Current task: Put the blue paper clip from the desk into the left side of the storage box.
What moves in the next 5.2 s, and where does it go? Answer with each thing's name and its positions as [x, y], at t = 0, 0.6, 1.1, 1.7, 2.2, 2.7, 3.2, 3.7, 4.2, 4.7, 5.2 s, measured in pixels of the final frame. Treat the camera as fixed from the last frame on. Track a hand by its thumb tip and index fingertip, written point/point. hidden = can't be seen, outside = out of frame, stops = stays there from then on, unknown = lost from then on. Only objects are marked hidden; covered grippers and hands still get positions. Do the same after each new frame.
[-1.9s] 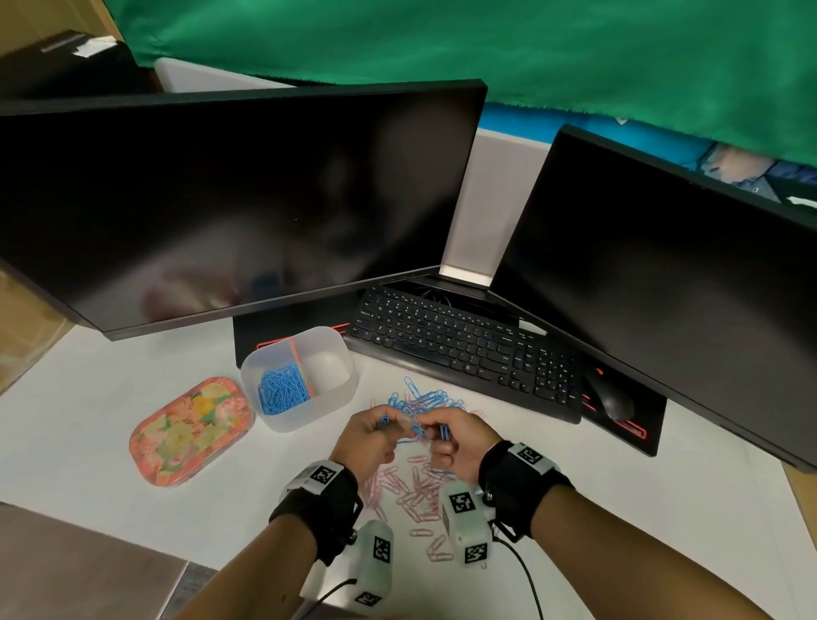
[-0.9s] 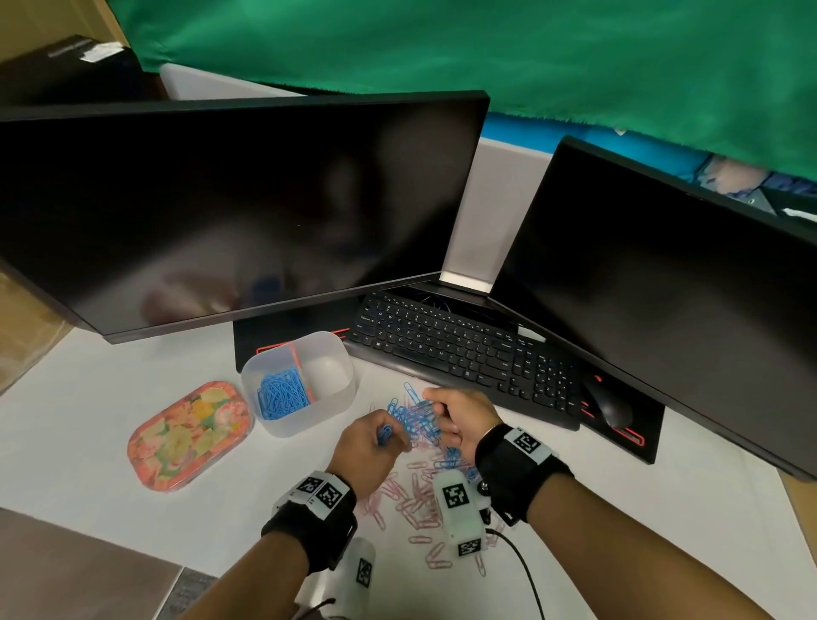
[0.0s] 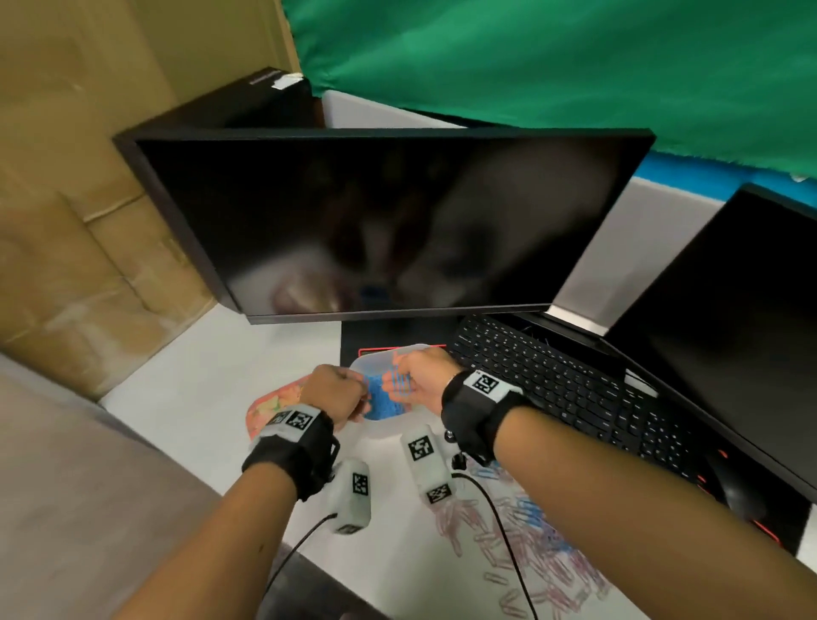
bunch of blue paper clips: hidden hidden hidden hidden [484, 460] [485, 474] [490, 469] [495, 465] [500, 462] [460, 453] [463, 451]
left hand: [357, 391]/[367, 389] [357, 378]/[376, 371] [478, 468]/[485, 470] [478, 479]/[483, 483] [469, 467]/[491, 468] [489, 465]/[499, 466] [510, 497]/[523, 499] [516, 501]/[519, 506] [486, 469]/[503, 457] [463, 422]/[475, 445] [457, 416]/[485, 428]
right hand: [399, 368]/[387, 363] [504, 412]/[491, 402] [569, 500]/[556, 504] [536, 511]/[523, 505] [535, 499]/[528, 502] [560, 486]/[537, 481] [544, 504]/[535, 507] [572, 488]/[552, 475] [546, 512]/[525, 506] [522, 487]/[512, 492] [472, 419]/[456, 415]

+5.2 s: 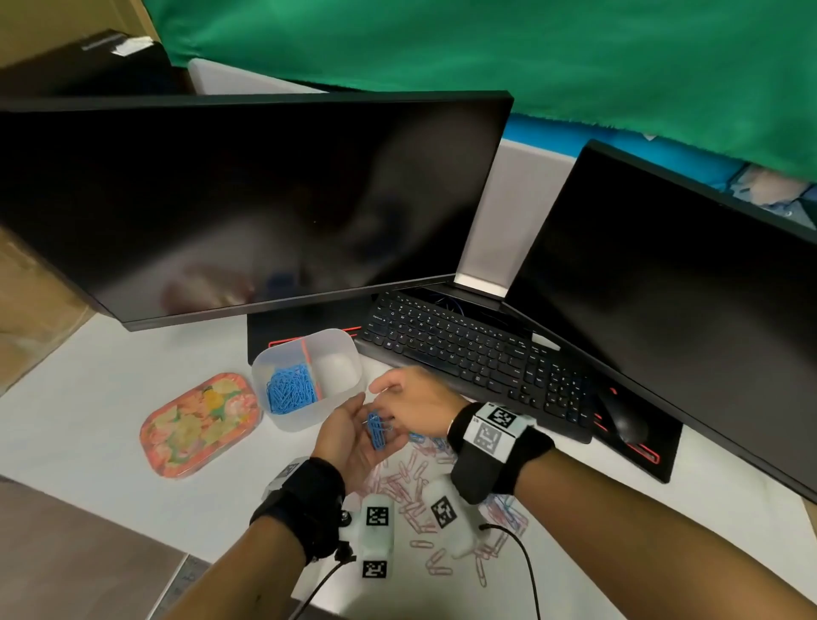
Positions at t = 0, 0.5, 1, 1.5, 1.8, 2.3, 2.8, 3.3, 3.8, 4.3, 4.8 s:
bunch of blue paper clips: [375, 430] [276, 379] hidden hidden hidden hidden hidden hidden hidden hidden hidden
bunch of blue paper clips: hidden hidden hidden hidden [396, 432] [365, 411] [364, 411] [363, 410] [362, 410] [253, 370] hidden
bunch of blue paper clips: hidden hidden hidden hidden hidden hidden hidden hidden hidden [414, 419] [392, 415]
left hand: [367, 396]/[396, 404] [264, 343]/[281, 352] [388, 388]/[402, 390] [399, 433]/[402, 435] [389, 435]/[396, 437] [364, 434]/[373, 427] [365, 399]/[370, 424] [380, 427]/[382, 425] [377, 418]/[379, 421] [262, 376]/[269, 379] [282, 370]/[289, 360]
right hand: [379, 397]/[364, 395] [461, 385]/[447, 388] [475, 429]/[459, 432] [454, 433]/[441, 427] [437, 430]/[422, 426] [420, 434]/[415, 429] [428, 428]/[419, 437] [439, 431]/[423, 432] [445, 418]/[424, 423] [433, 421]/[415, 414] [409, 413]/[397, 404]

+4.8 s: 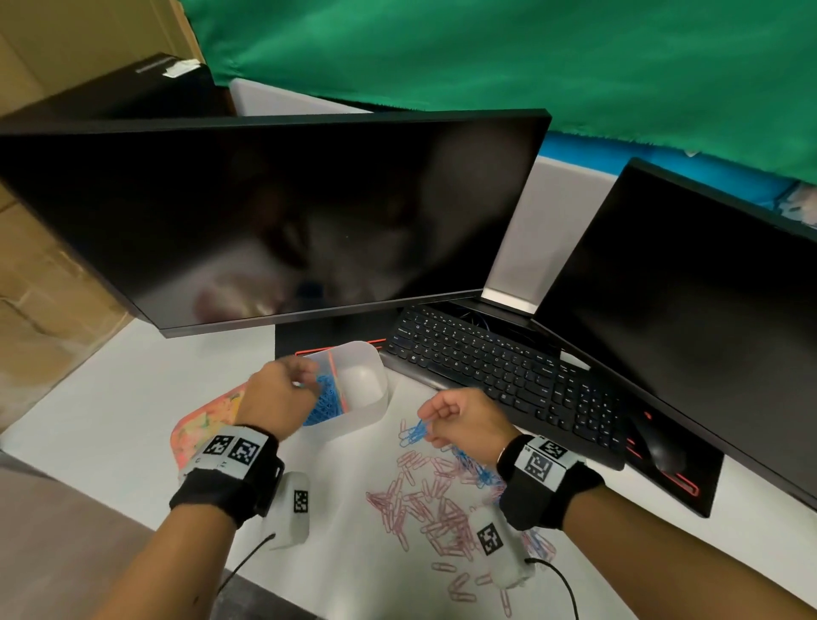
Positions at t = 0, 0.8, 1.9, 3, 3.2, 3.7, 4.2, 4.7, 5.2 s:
left hand: [309, 381]/[316, 372] [297, 396]/[303, 383] [369, 387]/[358, 382] [336, 436]/[323, 350] [339, 436]/[327, 351] [338, 436]/[326, 354] [340, 435]/[328, 355] [341, 434]/[323, 352] [341, 436]/[323, 350]
right hand: [435, 431]/[422, 421] [466, 425]/[450, 422] [461, 439]/[449, 436] [373, 428]/[363, 399] [381, 428]/[363, 407] [380, 424]/[369, 417] [387, 411]/[387, 407] [348, 378]/[335, 382] [400, 360]/[383, 366]

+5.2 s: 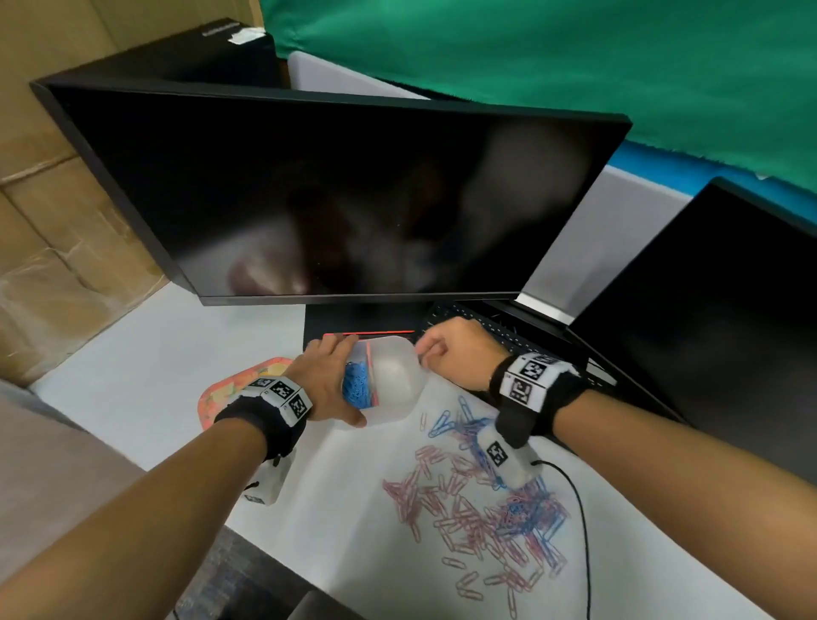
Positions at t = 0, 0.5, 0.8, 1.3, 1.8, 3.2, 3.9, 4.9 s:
left hand: [366, 422]/[355, 335] [457, 420]/[454, 411] [440, 423]/[437, 407] [440, 427]/[436, 425] [439, 429]/[436, 423] [449, 394]/[450, 411] [465, 411]/[468, 409] [340, 353]/[348, 358]
right hand: [435, 355]/[417, 359] [527, 443]/[510, 443] [531, 438]/[512, 436] [508, 427]/[488, 423] [500, 441]/[499, 442] [526, 424]/[510, 422] [510, 440]/[488, 426] [372, 390]/[365, 382]

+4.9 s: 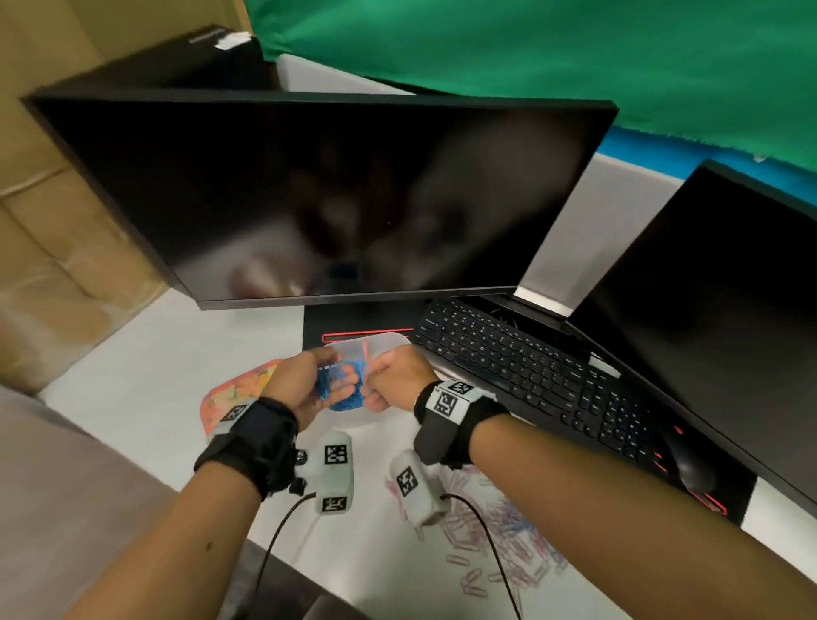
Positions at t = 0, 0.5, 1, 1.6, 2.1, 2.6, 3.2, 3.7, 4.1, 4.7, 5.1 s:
bunch of blue paper clips: [328, 381] [351, 379] hidden hidden hidden hidden hidden hidden hidden hidden hidden
bunch of blue paper clips: hidden hidden hidden hidden hidden hidden [501, 433] [485, 439] [466, 437] [435, 422] [413, 412]
left hand: [336, 353]/[345, 357] [352, 353]/[358, 352] [475, 451]/[488, 454] [451, 467]/[468, 464] [471, 448]/[473, 439] [472, 444]/[470, 439] [481, 428]/[496, 426] [485, 407]/[507, 418] [472, 406]/[483, 419] [453, 428]/[453, 429] [447, 435]/[449, 438]
right hand: [370, 389]/[363, 381] [446, 387]/[435, 379] [577, 489]/[560, 483] [523, 462]/[508, 458] [527, 448]/[515, 435] [517, 457]/[510, 455] [510, 444]/[510, 444] [511, 447]/[491, 417] [527, 448]/[512, 415] [511, 453]/[496, 449] [516, 458]/[499, 448]

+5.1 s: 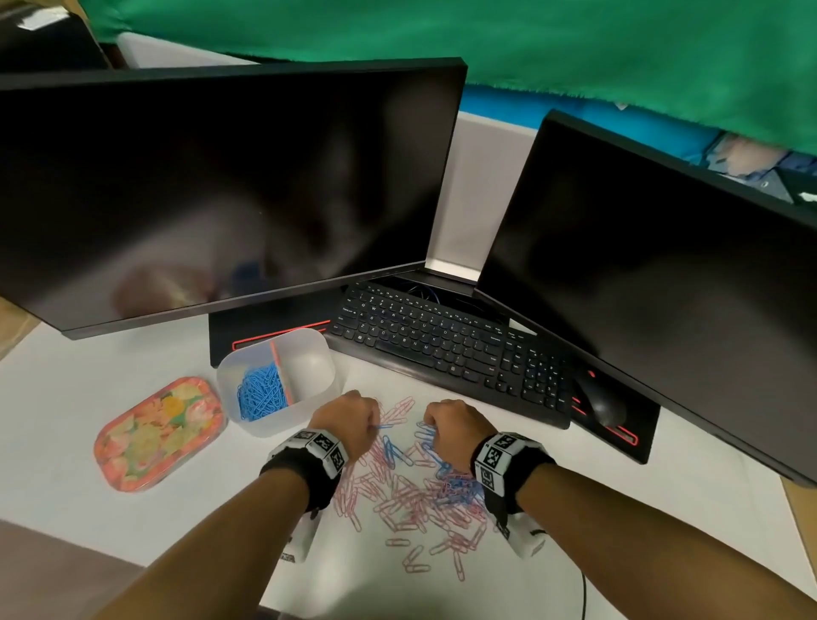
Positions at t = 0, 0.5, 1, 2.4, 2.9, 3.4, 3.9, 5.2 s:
bunch of blue paper clips: [328, 408] [294, 400] hidden hidden hidden hidden hidden hidden
bunch of blue paper clips: hidden hidden hidden hidden [356, 441] [350, 438] hidden [422, 440]
left hand: [373, 422]/[377, 425] [316, 403]/[328, 404] [241, 372]/[247, 374] [377, 449]/[386, 452] [360, 450]/[373, 445] [344, 435]/[366, 426] [446, 460]/[442, 457] [414, 445]/[428, 437]
right hand: [445, 431]/[429, 424] [378, 404]/[370, 407] [270, 384]/[258, 383] [401, 451]/[393, 443] [412, 448]/[395, 438] [434, 425]/[429, 425] [504, 460]/[500, 458] [501, 467]/[496, 458]

